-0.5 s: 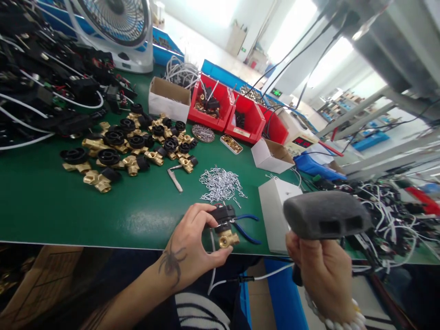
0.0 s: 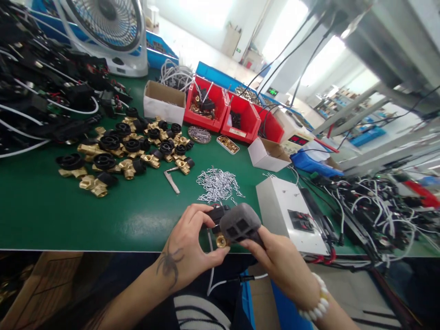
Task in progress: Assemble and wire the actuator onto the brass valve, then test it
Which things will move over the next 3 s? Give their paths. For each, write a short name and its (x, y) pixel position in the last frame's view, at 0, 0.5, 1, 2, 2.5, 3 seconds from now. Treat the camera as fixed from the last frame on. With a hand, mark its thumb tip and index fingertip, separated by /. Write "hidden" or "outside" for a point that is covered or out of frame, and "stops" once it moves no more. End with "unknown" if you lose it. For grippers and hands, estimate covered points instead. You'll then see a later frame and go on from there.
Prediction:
black actuator with brass valve and white cable: (218, 225) (222, 224) (218, 224) (224, 225) (243, 236) (277, 249)
dark gray rubber mallet: (243, 227) (297, 219) (243, 229) (245, 155) (238, 159) (238, 159)
left hand: (220, 242)/(214, 230) (220, 242)/(213, 230) (220, 240)/(214, 229) (222, 243)/(214, 224) (237, 254)/(242, 238) (258, 251)/(273, 258)
right hand: (247, 236)/(256, 250) (267, 225)/(278, 252) (251, 231)/(256, 246) (252, 166)/(250, 167) (256, 230)/(247, 197) (287, 260)/(283, 220)

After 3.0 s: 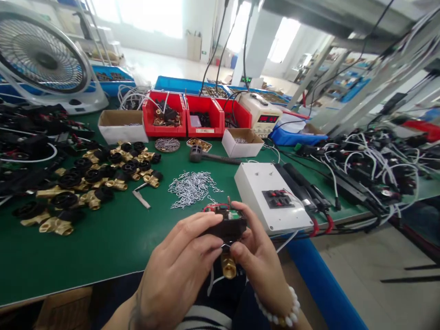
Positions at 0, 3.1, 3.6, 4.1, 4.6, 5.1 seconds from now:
black actuator with brass valve and white cable: (226, 235) (195, 192) (197, 224) (188, 220) (204, 215) (209, 219)
left hand: (210, 243)/(222, 245) (205, 198)/(192, 181) (211, 246)/(188, 195) (200, 235)/(184, 192) (186, 198)/(204, 200) (191, 201)/(208, 199)

